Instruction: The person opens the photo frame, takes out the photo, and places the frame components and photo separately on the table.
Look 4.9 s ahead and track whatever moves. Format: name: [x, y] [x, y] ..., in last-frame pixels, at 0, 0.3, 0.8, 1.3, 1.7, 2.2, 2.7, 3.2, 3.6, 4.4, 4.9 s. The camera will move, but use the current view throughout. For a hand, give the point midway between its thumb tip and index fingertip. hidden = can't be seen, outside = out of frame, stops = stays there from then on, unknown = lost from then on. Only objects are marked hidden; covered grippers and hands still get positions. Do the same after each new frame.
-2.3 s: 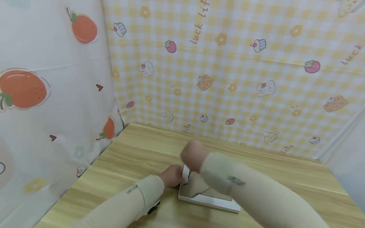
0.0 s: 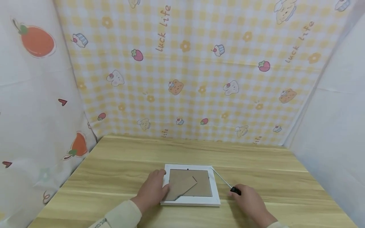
black and yellow screwdriver: [234, 189] [244, 191] [262, 188] [272, 188] stops
left hand: [166, 181] [168, 182] [174, 184] [178, 188] [179, 188] [178, 187] [174, 186] [171, 187] [171, 189] [171, 191] [169, 193]
right hand: [229, 195] [238, 193] [258, 194] [270, 197] [271, 199] [270, 199] [269, 197] [258, 181] [239, 183] [210, 191] [200, 197]

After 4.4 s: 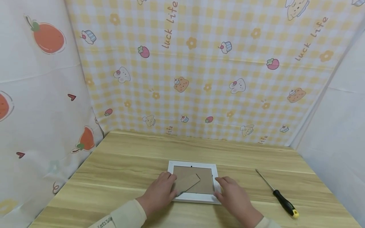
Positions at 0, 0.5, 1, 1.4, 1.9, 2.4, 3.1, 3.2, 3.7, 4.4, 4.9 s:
white picture frame: [193, 181] [193, 181] [193, 181] [193, 180] [193, 181] [193, 179] [191, 173] [191, 172] [188, 170] [191, 167] [191, 165]
brown cardboard backing board: [193, 180] [193, 180] [193, 180] [192, 179] [192, 179] [192, 177] [187, 170] [187, 169] hidden hidden hidden
left hand: [175, 188] [172, 189] [171, 189] [170, 188] [168, 189] [169, 187] [169, 179] [170, 178] [175, 174] [175, 167] [176, 162]
right hand: [213, 189] [203, 194] [195, 199] [193, 200] [195, 199] [194, 197] [195, 184] [195, 182] [195, 175] [198, 168] [198, 163]

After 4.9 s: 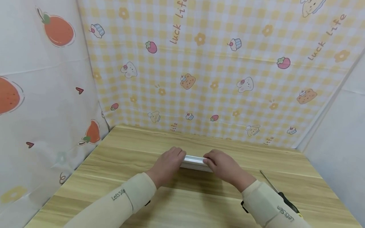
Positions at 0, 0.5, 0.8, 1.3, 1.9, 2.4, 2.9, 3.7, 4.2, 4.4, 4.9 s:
white picture frame: [195, 163] [197, 165] [197, 165] [195, 162] [193, 161] [194, 163] [191, 166] [190, 169] [190, 173] stops
photo with a plant drawing: hidden [195, 165] [194, 164] [193, 162] [192, 161] [193, 163] [190, 165] [189, 167] [190, 171] stops
left hand: [180, 160] [178, 155] [173, 156] [171, 155] [170, 155] [169, 161] [167, 163] [167, 165] [167, 169] [167, 170] [166, 172]
right hand: [202, 161] [212, 155] [219, 153] [226, 161] [225, 167] [226, 168] [226, 170] [222, 175] [221, 177] stops

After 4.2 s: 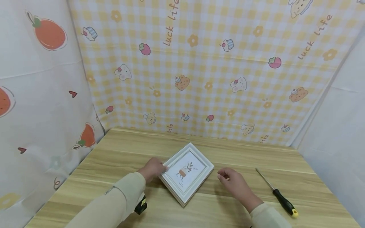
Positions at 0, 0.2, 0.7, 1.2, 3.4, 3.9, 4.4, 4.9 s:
right hand: [217, 176] [217, 176] [216, 177] [215, 179] [205, 183] [204, 182] [205, 180] [207, 178]

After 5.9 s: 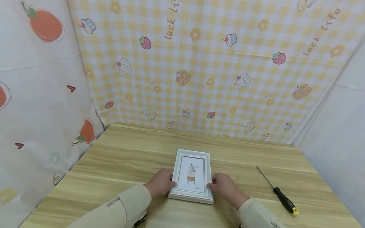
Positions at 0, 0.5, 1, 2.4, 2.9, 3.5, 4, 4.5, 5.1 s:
white picture frame: [192, 175] [195, 178] [196, 181] [197, 184] [197, 185] [197, 185] [197, 184] [197, 181] [195, 175]
photo with a plant drawing: [192, 174] [194, 176] [196, 180] [197, 183] stops
left hand: [174, 185] [175, 189] [177, 193] [178, 199] [176, 202] [177, 203] [175, 203] [175, 200] [173, 191]
right hand: [209, 187] [211, 189] [213, 194] [214, 203] [212, 205] [214, 206] [214, 205] [217, 204] [212, 197]

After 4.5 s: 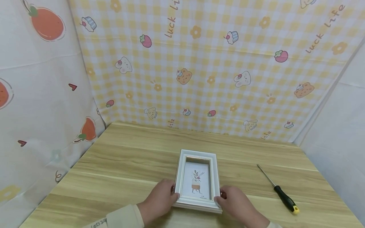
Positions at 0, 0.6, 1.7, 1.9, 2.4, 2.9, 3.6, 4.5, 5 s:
white picture frame: [197, 180] [195, 174] [196, 159] [196, 159] [196, 153] [195, 149] [194, 145] stops
left hand: [175, 198] [173, 190] [175, 172] [175, 170] [176, 164] [175, 158] [175, 155] [177, 153] [177, 152]
right hand: [217, 202] [213, 195] [213, 177] [213, 175] [212, 167] [211, 162] [209, 159] [210, 156] [210, 156]

